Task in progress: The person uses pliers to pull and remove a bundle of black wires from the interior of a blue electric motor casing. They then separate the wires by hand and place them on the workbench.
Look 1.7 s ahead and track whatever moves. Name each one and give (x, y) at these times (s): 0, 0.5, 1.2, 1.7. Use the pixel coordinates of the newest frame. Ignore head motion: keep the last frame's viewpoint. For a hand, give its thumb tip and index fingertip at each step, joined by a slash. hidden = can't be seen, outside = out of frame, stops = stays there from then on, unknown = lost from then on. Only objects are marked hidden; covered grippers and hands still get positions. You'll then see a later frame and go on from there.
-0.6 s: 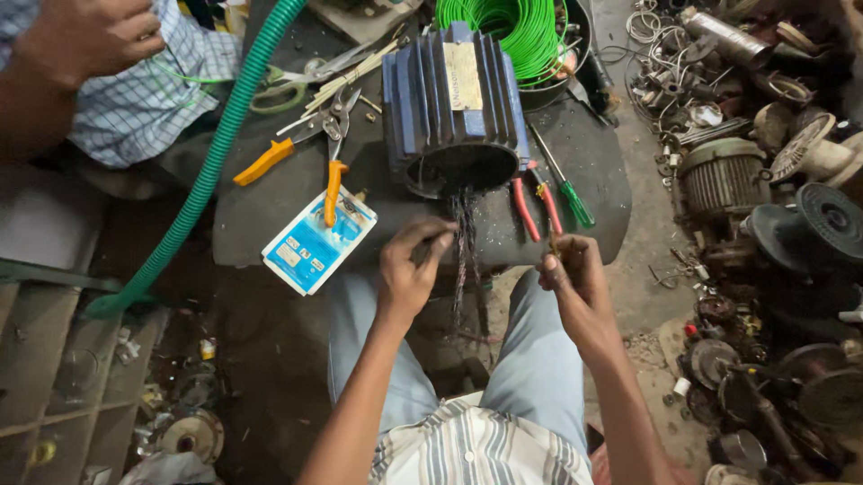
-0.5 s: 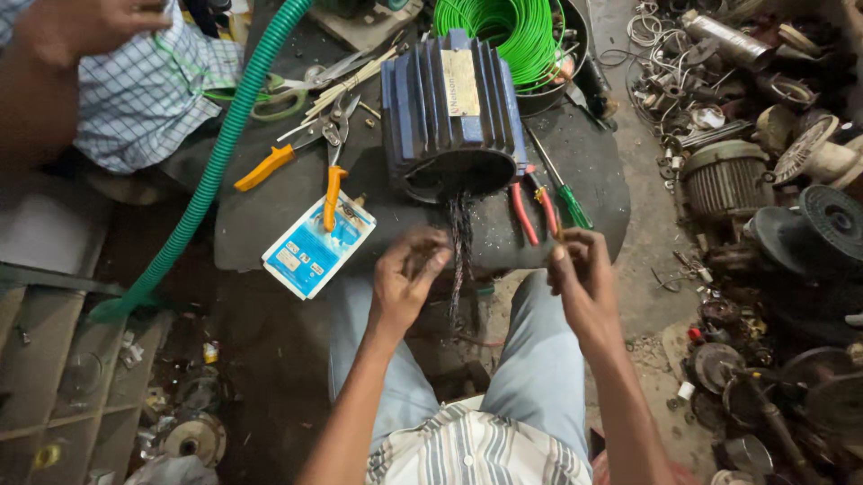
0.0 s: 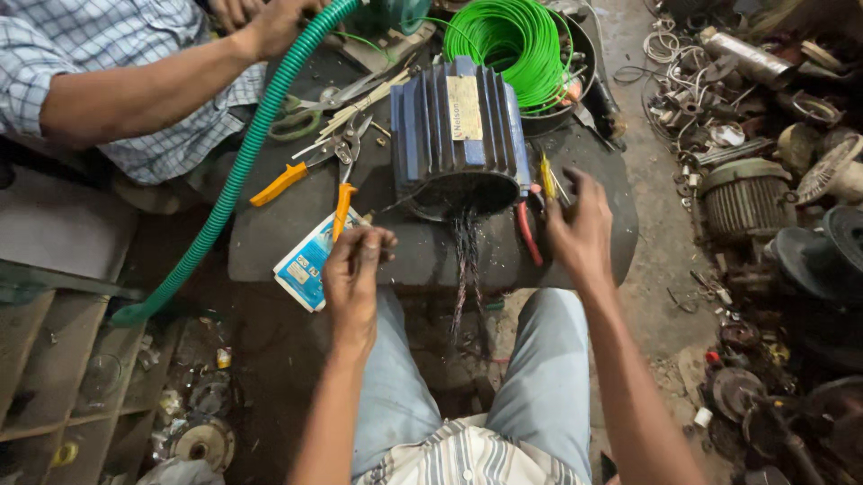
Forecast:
bundle of black wires: (467, 259) (463, 235) (456, 250) (463, 247)
left hand: (374, 238)/(382, 236) (452, 274)/(441, 255) (451, 287)/(445, 277) (452, 278)/(432, 243)
right hand: (556, 196)/(570, 168) (464, 266)/(453, 237) (459, 282)/(463, 255) (468, 282)/(458, 280)

